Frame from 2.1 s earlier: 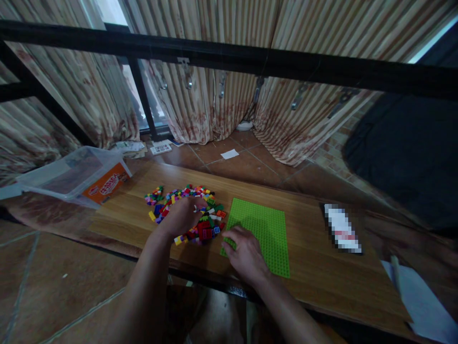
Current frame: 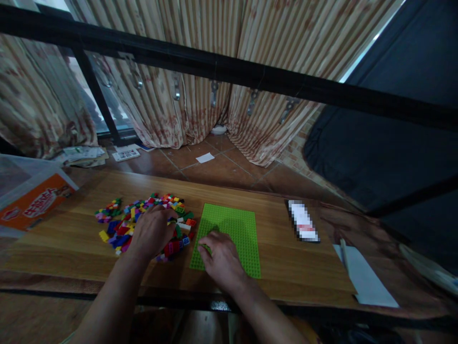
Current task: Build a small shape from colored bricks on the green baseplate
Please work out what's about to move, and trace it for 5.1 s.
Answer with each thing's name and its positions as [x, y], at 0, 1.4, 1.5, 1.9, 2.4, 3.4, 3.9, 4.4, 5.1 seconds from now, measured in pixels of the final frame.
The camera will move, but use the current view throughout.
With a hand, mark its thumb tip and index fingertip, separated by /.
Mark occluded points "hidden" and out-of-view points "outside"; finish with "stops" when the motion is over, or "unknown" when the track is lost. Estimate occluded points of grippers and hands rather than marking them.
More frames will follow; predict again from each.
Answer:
dark green brick: hidden hidden hidden hidden hidden [226, 233] [231, 229] [237, 226] [231, 229]
left hand: [170, 223]/[176, 216] [159, 225]/[169, 220] [164, 231]/[174, 225] [176, 236]/[179, 229] [179, 235]/[177, 229] [225, 241]/[229, 232] [223, 237]/[229, 227] [217, 241]/[222, 226] [171, 217]/[182, 211]
right hand: [200, 248]/[197, 249] [200, 250]/[197, 253] [200, 250]/[197, 253] [200, 250]/[197, 253] [202, 248]/[198, 251] [231, 241]/[227, 225] [232, 236]/[229, 224] [239, 232]/[234, 221] [234, 233]/[228, 226]

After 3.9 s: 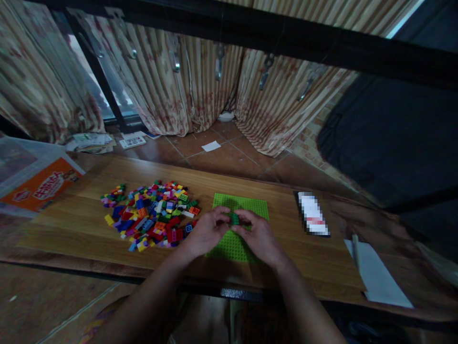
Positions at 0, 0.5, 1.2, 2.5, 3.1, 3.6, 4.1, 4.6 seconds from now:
dark green brick: [194, 203] [194, 203] [194, 203] [224, 212] [237, 215] stops
left hand: [226, 226]/[232, 216] [220, 229]/[226, 215] [174, 204]/[185, 198] [219, 215]/[221, 215] [232, 216]/[236, 216] stops
right hand: [235, 226]/[232, 213] [243, 222]/[239, 210] [237, 222]/[232, 216] [245, 217]/[239, 213] stops

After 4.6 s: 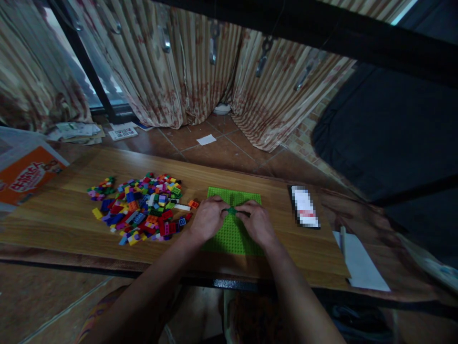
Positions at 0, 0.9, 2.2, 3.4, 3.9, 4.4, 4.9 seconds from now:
right hand: [238, 214]/[233, 210] [237, 214]/[233, 211] [238, 214]/[233, 211] [238, 214]/[235, 218] [238, 215]/[235, 215] [243, 208]/[241, 204] [232, 208]/[233, 206]

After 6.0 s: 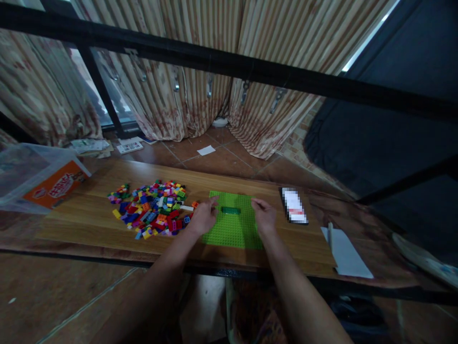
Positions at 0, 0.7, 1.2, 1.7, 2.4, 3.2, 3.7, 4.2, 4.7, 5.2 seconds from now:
small orange brick: hidden hidden hidden hidden hidden hidden hidden hidden [204, 197] [221, 208]
left hand: [216, 211]/[221, 198] [226, 213]/[230, 213] [225, 213]/[230, 213] [216, 208]/[223, 201] [208, 196]/[214, 191] [180, 209]/[188, 208] [184, 211]/[188, 211] [187, 208]/[196, 206] [202, 199]/[209, 199] [218, 210]/[225, 211]
right hand: [250, 201]/[246, 199] [234, 214]/[231, 210] [235, 215]/[231, 212] [248, 209]/[243, 204] [239, 204]/[236, 203] [229, 205]/[226, 205] [230, 204]/[227, 205] [231, 204]/[227, 204] [242, 200]/[239, 200] [242, 201]/[238, 201]

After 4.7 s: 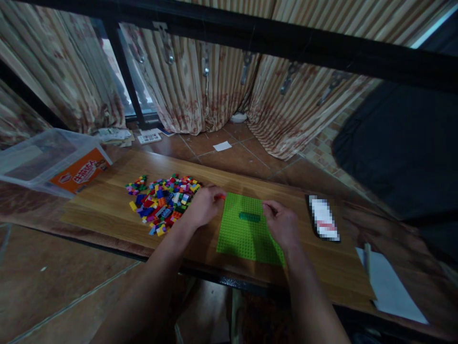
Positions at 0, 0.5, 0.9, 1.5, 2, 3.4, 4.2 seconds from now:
small orange brick: [222, 197] [240, 212] [238, 213] [239, 214] [238, 214] hidden hidden
left hand: [220, 199]/[227, 200] [236, 213]/[244, 215] [236, 215]/[247, 206] [235, 214]/[244, 202] [233, 212]/[242, 200] [237, 212]/[243, 204] [237, 215]/[246, 207]
right hand: [265, 206]/[260, 205] [265, 206]/[259, 205] [264, 207]/[258, 206] [260, 215]/[255, 215] [269, 213]/[262, 211] [260, 214]/[255, 215] [258, 216]/[254, 218]

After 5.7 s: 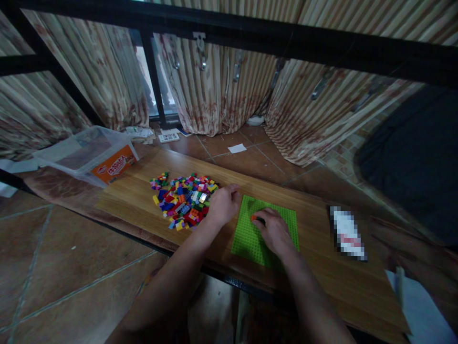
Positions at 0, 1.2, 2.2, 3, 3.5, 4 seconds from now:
orange and blue brick stack: hidden hidden [259, 205] [265, 214] [272, 213] [282, 215]
small yellow brick: hidden hidden [256, 206] [257, 209] [233, 200] hidden
left hand: [237, 194]/[240, 188] [200, 196]/[201, 186] [262, 210]/[264, 209] [264, 215]/[264, 216] [234, 204]/[235, 206] [220, 207]/[223, 206]
right hand: [254, 220]/[251, 219] [262, 212]/[258, 212] [261, 209]/[257, 203] [266, 205]/[262, 206] [275, 202]/[268, 206] [283, 204]/[279, 210]

